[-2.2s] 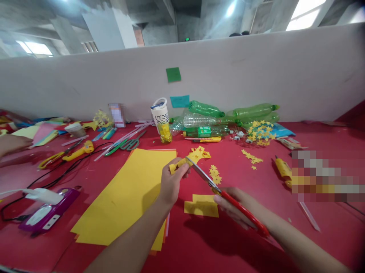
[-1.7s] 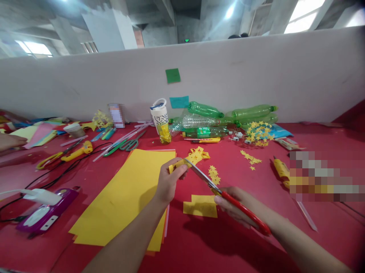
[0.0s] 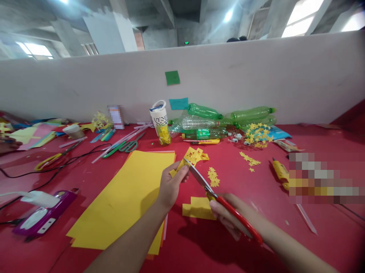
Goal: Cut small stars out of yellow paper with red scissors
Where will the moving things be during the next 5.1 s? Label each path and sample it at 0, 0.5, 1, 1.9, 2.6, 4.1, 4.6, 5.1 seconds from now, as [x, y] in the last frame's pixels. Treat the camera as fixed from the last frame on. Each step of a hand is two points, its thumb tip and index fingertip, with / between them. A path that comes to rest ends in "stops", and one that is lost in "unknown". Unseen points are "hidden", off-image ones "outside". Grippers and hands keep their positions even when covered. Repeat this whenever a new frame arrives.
yellow paper strip with star cutouts: [180, 165] [180, 164] [177, 164] [174, 156] [175, 158] [180, 161] stops
left hand: [187, 166]/[189, 173] [187, 166]/[189, 173] [185, 165]/[186, 170] [179, 161]/[182, 164] [178, 160]/[178, 165] [181, 164]/[180, 170] stops
right hand: [206, 205]/[217, 216] [205, 202]/[220, 215] [207, 200]/[225, 211] [206, 206]/[221, 217] [209, 206]/[219, 217] [208, 203]/[221, 218] stops

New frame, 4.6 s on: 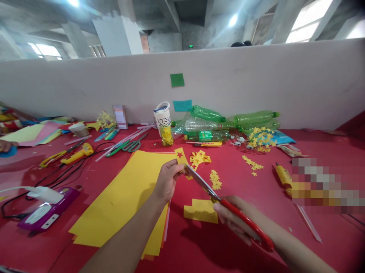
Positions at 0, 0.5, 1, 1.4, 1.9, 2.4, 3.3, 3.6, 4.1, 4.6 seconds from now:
left hand: [184, 166]/[184, 171] [184, 165]/[183, 172] [185, 166]/[183, 172] [185, 164]/[189, 169] [188, 166]/[192, 170] [187, 166]/[191, 172] [187, 164]/[191, 165] [181, 160]/[184, 162] [183, 161]/[186, 166] [184, 162]/[187, 166]

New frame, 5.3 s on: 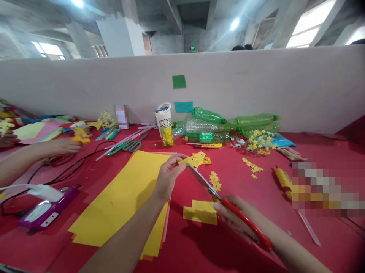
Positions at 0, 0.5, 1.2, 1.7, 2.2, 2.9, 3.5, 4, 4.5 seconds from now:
left hand: [185, 164]/[187, 166] [185, 164]/[186, 167] [185, 165]/[187, 172] [189, 167]/[190, 173] [188, 166]/[188, 174] [185, 165]/[186, 172] [185, 163]/[188, 161] [183, 163]/[184, 167] [184, 163]/[187, 169]

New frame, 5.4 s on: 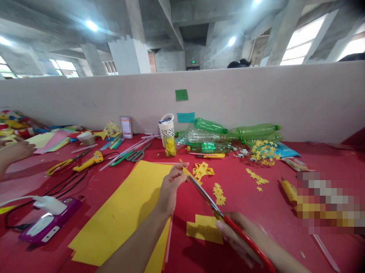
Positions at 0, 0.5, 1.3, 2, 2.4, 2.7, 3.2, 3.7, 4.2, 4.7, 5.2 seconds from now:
right hand: [211, 224]/[226, 237] [214, 217]/[226, 236] [214, 218]/[227, 235] [214, 220]/[227, 236] [216, 218]/[225, 235] [215, 221]/[220, 234] [213, 225]/[227, 234] [212, 217]/[228, 232] stops

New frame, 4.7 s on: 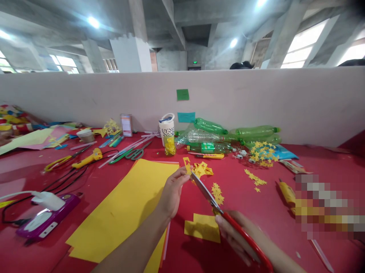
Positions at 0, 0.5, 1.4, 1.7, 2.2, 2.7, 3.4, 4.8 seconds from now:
yellow paper strip with star cutouts: [188, 168] [189, 170] [189, 170] [189, 171] [191, 169] [192, 169] [191, 171] [193, 174]

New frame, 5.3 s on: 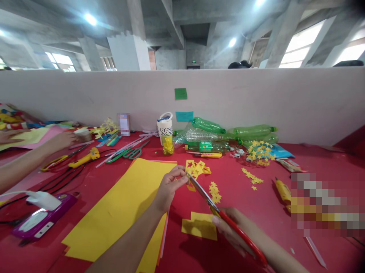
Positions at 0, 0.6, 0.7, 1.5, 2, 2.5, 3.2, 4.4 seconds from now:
red-handled scissors: [222, 215] [222, 214] [222, 214] [222, 215] [220, 216] [232, 195] [248, 187] [238, 187]
yellow paper strip with star cutouts: [190, 173] [189, 173] [190, 173] [190, 173] [189, 173] [207, 194] [230, 185] [200, 172]
left hand: [188, 178]/[188, 183] [187, 176]/[187, 184] [187, 176]/[186, 184] [189, 177]/[186, 184] [189, 176]/[188, 184] [203, 189]/[202, 197] [219, 199]/[214, 201] [209, 220]/[210, 212]
right hand: [208, 220]/[222, 231] [208, 218]/[224, 229] [208, 218]/[224, 229] [207, 215]/[220, 232] [205, 215]/[219, 234] [218, 197]/[226, 209] [235, 188]/[241, 194] [228, 190]/[236, 198]

